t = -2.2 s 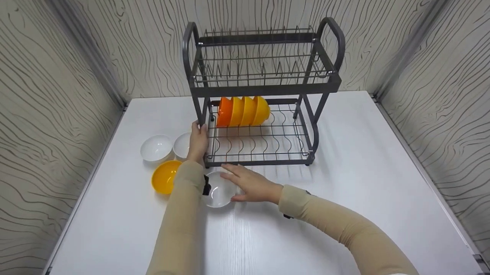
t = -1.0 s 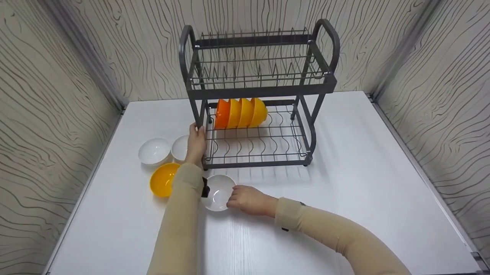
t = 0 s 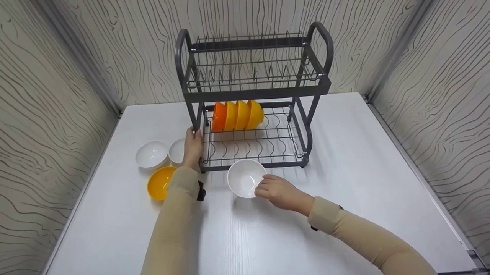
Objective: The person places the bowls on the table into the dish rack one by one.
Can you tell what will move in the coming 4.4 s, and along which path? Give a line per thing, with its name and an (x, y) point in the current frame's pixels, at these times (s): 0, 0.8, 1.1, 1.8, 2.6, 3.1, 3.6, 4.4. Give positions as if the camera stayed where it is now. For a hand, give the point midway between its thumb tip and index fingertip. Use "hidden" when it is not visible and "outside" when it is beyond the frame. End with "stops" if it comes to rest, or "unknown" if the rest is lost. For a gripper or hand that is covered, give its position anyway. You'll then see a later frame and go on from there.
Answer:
white bowl: (247, 178) (251, 157) (250, 158) (249, 155) (249, 155) (262, 135) (272, 118) (268, 116)
left hand: (204, 135) (236, 163) (241, 167) (242, 169) (244, 168) (216, 152) (204, 135) (205, 136)
right hand: (264, 200) (267, 179) (266, 179) (265, 163) (261, 164) (272, 143) (278, 124) (273, 121)

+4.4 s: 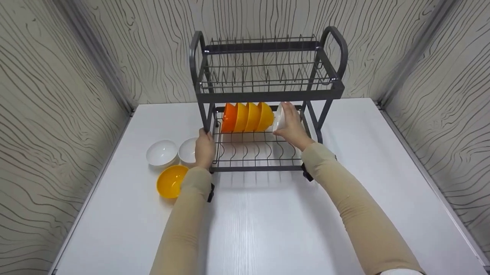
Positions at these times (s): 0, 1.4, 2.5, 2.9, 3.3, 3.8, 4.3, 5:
right hand: (283, 124) (274, 123) (274, 123) (277, 121) (280, 118) (270, 148) (267, 168) (267, 170)

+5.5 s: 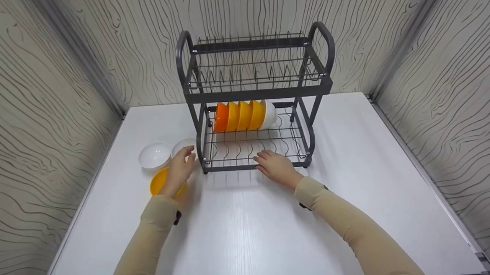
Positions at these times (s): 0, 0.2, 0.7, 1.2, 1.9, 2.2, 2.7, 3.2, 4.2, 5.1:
yellow bowl: (162, 183) (162, 183) (167, 183) (168, 183) (172, 178) (178, 169) (199, 162) (229, 161) (236, 154) (233, 143)
left hand: (201, 156) (197, 170) (197, 197) (193, 199) (195, 192) (201, 185) (220, 180) (250, 183) (250, 177) (202, 148)
right hand: (261, 168) (261, 168) (261, 168) (261, 168) (261, 168) (261, 167) (263, 154) (252, 156) (251, 154) (245, 143)

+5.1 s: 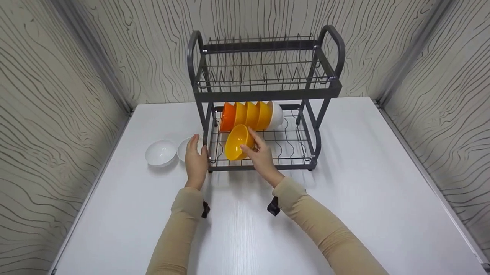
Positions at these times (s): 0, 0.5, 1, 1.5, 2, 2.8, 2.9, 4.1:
yellow bowl: (240, 143) (234, 143) (229, 143) stops
right hand: (251, 143) (240, 144) (230, 145) (229, 146) (229, 146) (245, 145) unknown

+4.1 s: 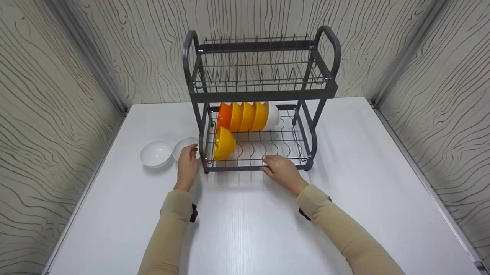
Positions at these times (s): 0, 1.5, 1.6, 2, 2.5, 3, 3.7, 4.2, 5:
white bowl: (185, 149) (183, 139) (182, 138) (175, 136) (180, 133) (216, 138) (243, 144) (242, 144) (253, 136)
left hand: (203, 154) (199, 161) (199, 160) (194, 156) (202, 153) (234, 161) (257, 170) (255, 170) (246, 167)
right hand: (268, 169) (267, 170) (267, 170) (267, 168) (266, 158) (254, 153) (254, 150) (253, 151) (265, 143)

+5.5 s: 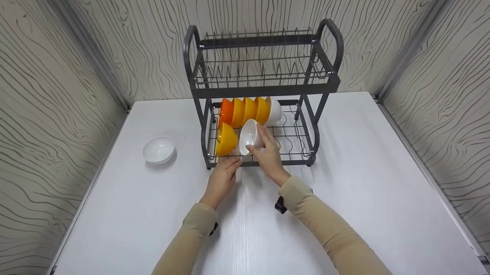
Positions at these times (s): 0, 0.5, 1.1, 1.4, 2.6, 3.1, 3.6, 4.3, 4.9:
white bowl: (250, 137) (244, 138) stops
left hand: (244, 172) (243, 172) (242, 172) (242, 172) (242, 172) (242, 172) (242, 172) (192, 161) (175, 161)
right hand: (258, 141) (247, 142) (240, 140) (238, 141) (253, 142) (268, 151) (272, 164) stops

